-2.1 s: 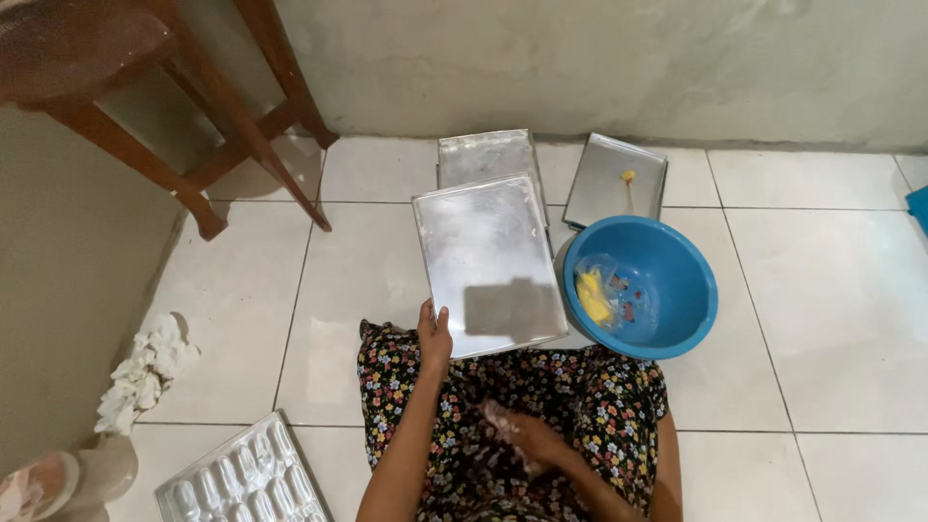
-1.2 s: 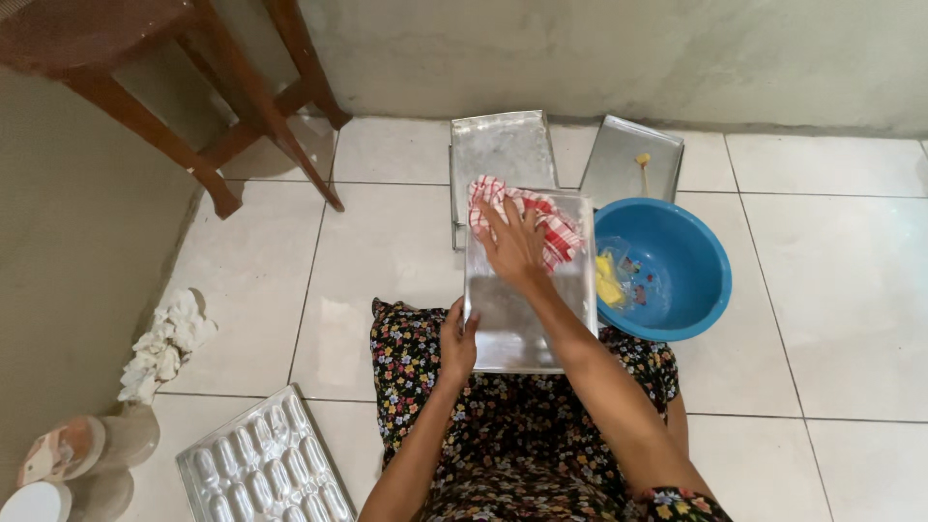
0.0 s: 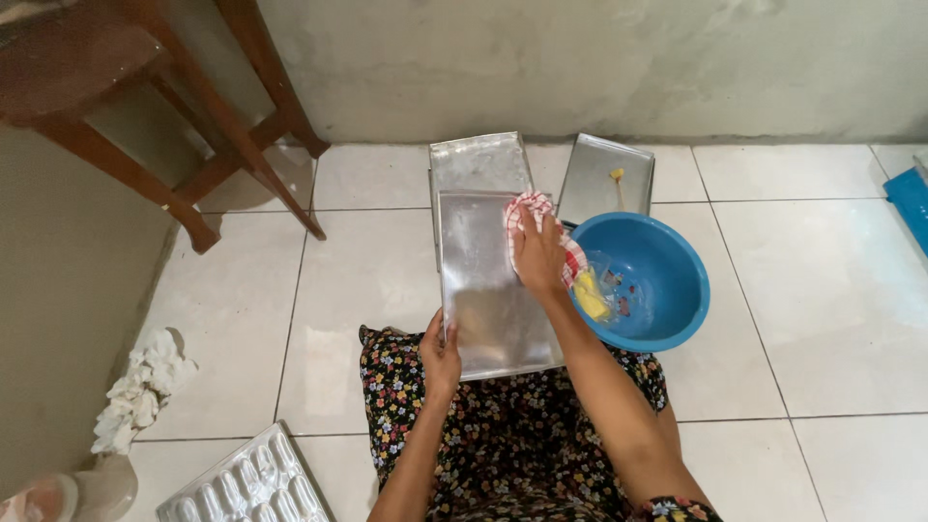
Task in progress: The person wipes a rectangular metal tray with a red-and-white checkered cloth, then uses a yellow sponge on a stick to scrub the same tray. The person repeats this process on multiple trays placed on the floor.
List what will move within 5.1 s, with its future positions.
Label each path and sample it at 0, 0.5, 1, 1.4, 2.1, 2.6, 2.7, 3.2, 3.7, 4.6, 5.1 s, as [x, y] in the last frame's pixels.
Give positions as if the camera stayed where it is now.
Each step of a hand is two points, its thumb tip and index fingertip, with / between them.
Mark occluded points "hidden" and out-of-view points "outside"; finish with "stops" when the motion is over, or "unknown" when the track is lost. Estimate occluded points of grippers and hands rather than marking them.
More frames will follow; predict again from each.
rectangular metal tray: [502, 283] [513, 274] [499, 251] [483, 257] [520, 287] [519, 285] [525, 292] [539, 303] [542, 301] [538, 281] [541, 296]
red-and-white checkered cloth: [542, 239] [515, 259] [501, 315] [523, 316] [544, 241] [564, 264] [565, 261] [526, 251] [524, 260] [525, 279] [536, 260]
left hand: [451, 322]/[446, 303] [458, 303]/[458, 286] [436, 286]/[439, 275] [428, 295]/[427, 288] [471, 326]/[460, 307] [473, 321]/[459, 302] [477, 328]/[466, 308] [486, 331]/[475, 311] [483, 335]/[471, 312] [478, 307]/[478, 287] [486, 326]/[475, 307]
right hand: [517, 230]/[521, 205] [477, 266]/[474, 240] [472, 343]/[462, 339] [498, 341]/[489, 336] [511, 237]/[513, 212] [535, 258]/[544, 233] [536, 254]/[546, 228] [490, 248]/[491, 220] [487, 260]/[476, 233] [485, 284]/[479, 256] [502, 253]/[502, 220]

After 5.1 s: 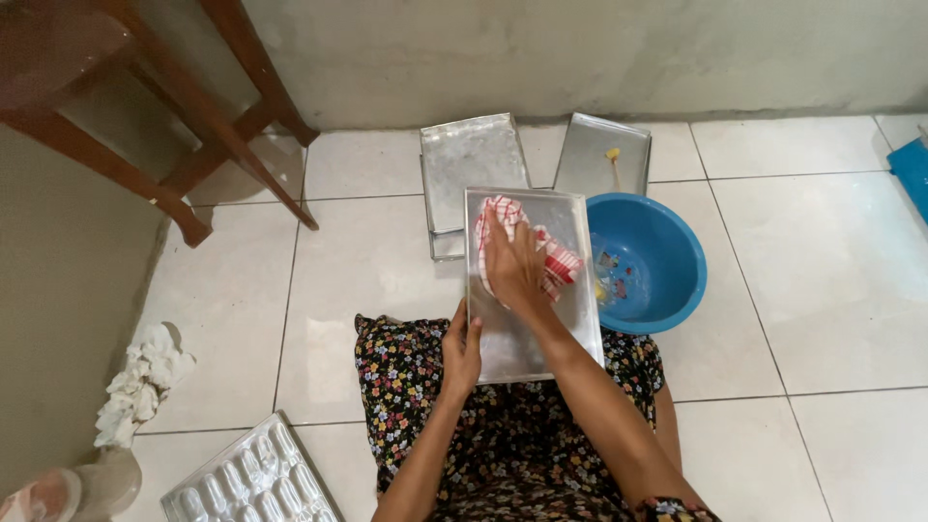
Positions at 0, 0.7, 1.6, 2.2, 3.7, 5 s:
rectangular metal tray: [532, 284] [503, 274] [500, 261] [496, 261] [456, 250] [471, 260]
red-and-white checkered cloth: [526, 248] [546, 230] [508, 309] [507, 313] [498, 299] [529, 302]
left hand: [477, 316]/[466, 297] [464, 315]/[448, 292] [459, 294]/[447, 275] [446, 293]/[437, 277] [418, 292]/[421, 303] [394, 326]/[422, 292]
right hand: [491, 242]/[490, 209] [513, 211]/[531, 187] [478, 348]/[457, 338] [477, 356]/[460, 344] [480, 330]/[476, 325] [497, 318]/[494, 299]

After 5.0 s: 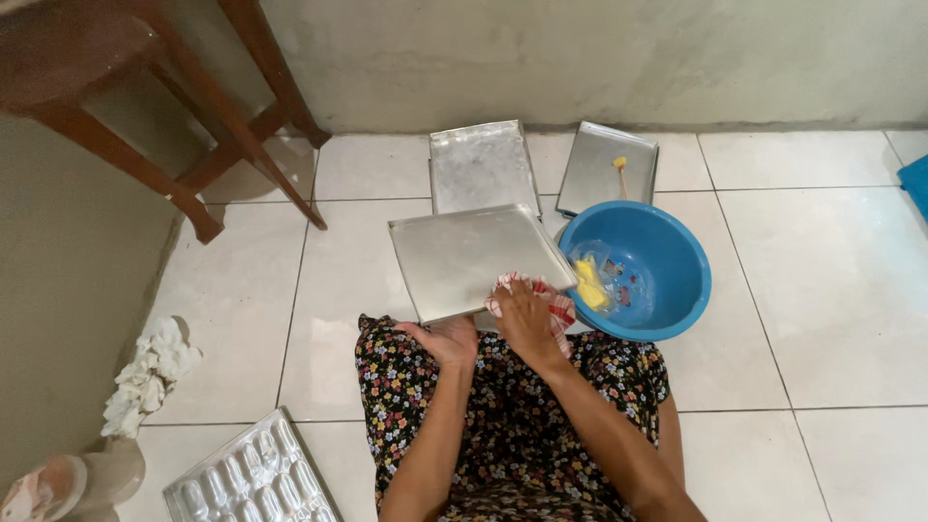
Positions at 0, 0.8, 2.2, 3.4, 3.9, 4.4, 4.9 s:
rectangular metal tray: [478, 261] [506, 303] [523, 298] [531, 319] [528, 325] [542, 324] [542, 336]
red-and-white checkered cloth: [535, 304] [515, 291] [523, 263] [534, 278] [514, 278] [522, 278] [529, 288]
left hand: [400, 325]/[429, 292] [447, 302]/[478, 298] [474, 278]/[483, 293] [470, 272]/[471, 289] [441, 250]/[477, 261] [454, 249]/[487, 258] [459, 251]/[484, 252]
right hand: [502, 320]/[500, 301] [498, 261]/[502, 243] [491, 234]/[488, 218] [487, 263]/[480, 238] [463, 269]/[449, 251] [463, 265]/[462, 236] [477, 282]/[466, 250]

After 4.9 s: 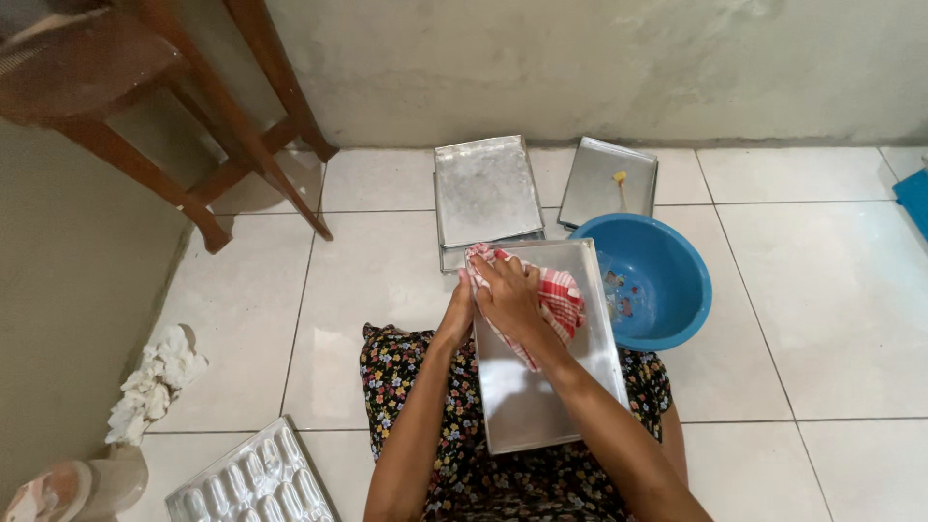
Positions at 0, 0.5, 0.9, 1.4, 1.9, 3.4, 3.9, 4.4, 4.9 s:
rectangular metal tray: [545, 344] [524, 310] [510, 296] [530, 285] [510, 278] [523, 299] stops
red-and-white checkered cloth: [532, 297] [531, 337] [529, 353] [528, 339] [542, 337] [551, 312] [553, 314] [536, 318] [537, 311]
left hand: [464, 260]/[488, 261] [439, 251]/[457, 264] [424, 239]/[448, 255] [484, 282]/[470, 276] [449, 289]/[445, 280] [481, 321]/[463, 286] [489, 325]/[469, 289] [479, 319]/[459, 293] [478, 321]/[460, 295]
right hand: [481, 291]/[471, 260] [472, 345]/[460, 321] [472, 415]/[467, 369] [483, 366]/[466, 342] [476, 374]/[482, 354] [500, 319]/[498, 302] [503, 317]/[500, 303] [485, 307]/[484, 289] [489, 297]/[487, 277]

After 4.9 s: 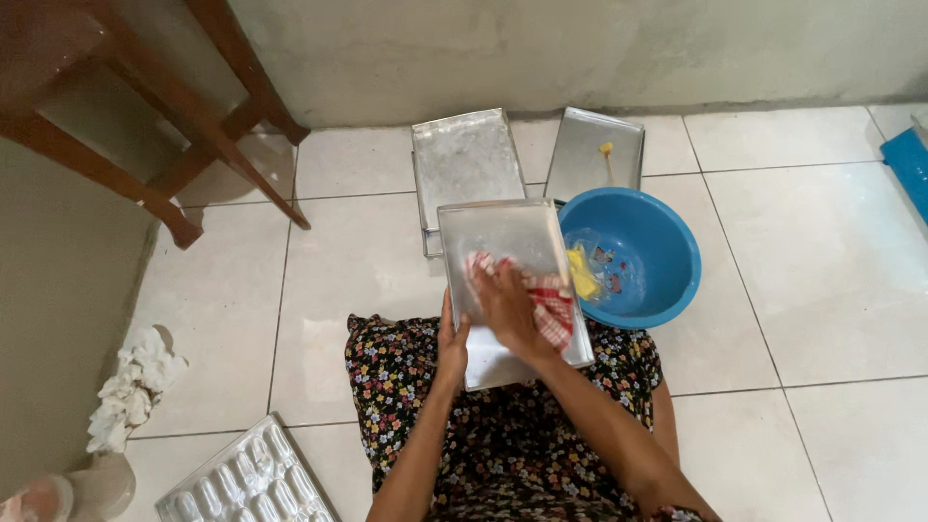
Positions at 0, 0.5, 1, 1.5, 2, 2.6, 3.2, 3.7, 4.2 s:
rectangular metal tray: [513, 291] [503, 279] [508, 286] [511, 252] [469, 230] [462, 185] [454, 184] [455, 180] [445, 181]
red-and-white checkered cloth: [526, 299] [514, 304] [518, 278] [506, 261] [464, 243] [458, 203] [449, 200] [452, 196] [443, 196]
yellow sponge on a stick: [608, 161] [608, 161] [608, 161] [608, 161] [608, 161] [616, 149] [601, 126] [579, 252] [593, 282]
blue plastic basin: [626, 258] [626, 258] [626, 258] [626, 258] [626, 258] [626, 258] [626, 258] [626, 258] [607, 247]
left hand: [466, 313]/[446, 287] [458, 303]/[439, 277] [464, 310]/[444, 285] [482, 275]/[450, 244] [442, 261]/[409, 239] [435, 223]/[398, 202] [432, 220]/[394, 200] [436, 215]/[396, 197] [429, 216]/[389, 198]
right hand: [476, 287]/[473, 266] [461, 304]/[451, 284] [483, 270]/[475, 245] [476, 247]/[473, 223] [590, 191]/[586, 182] [634, 185]/[644, 181] [621, 167]/[624, 162] [597, 289]/[600, 283] [656, 288]/[697, 272]

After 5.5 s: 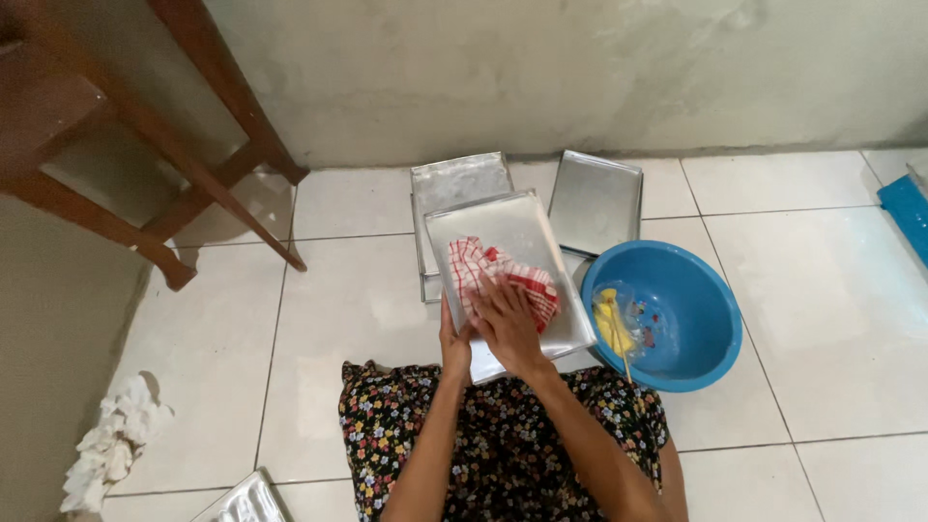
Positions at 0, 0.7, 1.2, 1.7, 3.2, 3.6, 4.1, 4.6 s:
rectangular metal tray: [508, 284] [516, 323] [494, 325] [488, 319] [478, 304] [480, 311] [493, 316] [479, 321]
red-and-white checkered cloth: [500, 284] [499, 312] [534, 320] [486, 346] [517, 344] [510, 375] [498, 379] [534, 377]
left hand: [477, 316]/[444, 288] [470, 343]/[452, 317] [450, 349]/[431, 324] [447, 342]/[428, 316] [446, 336]/[419, 309] [431, 334]/[416, 310] [441, 335]/[428, 314] [429, 341]/[417, 319]
right hand: [473, 317]/[464, 291] [469, 348]/[456, 320] [508, 339]/[499, 312] [460, 379]/[449, 361] [486, 363]/[480, 334] [473, 412]/[478, 394] [472, 400]/[470, 398] [487, 413]/[499, 392]

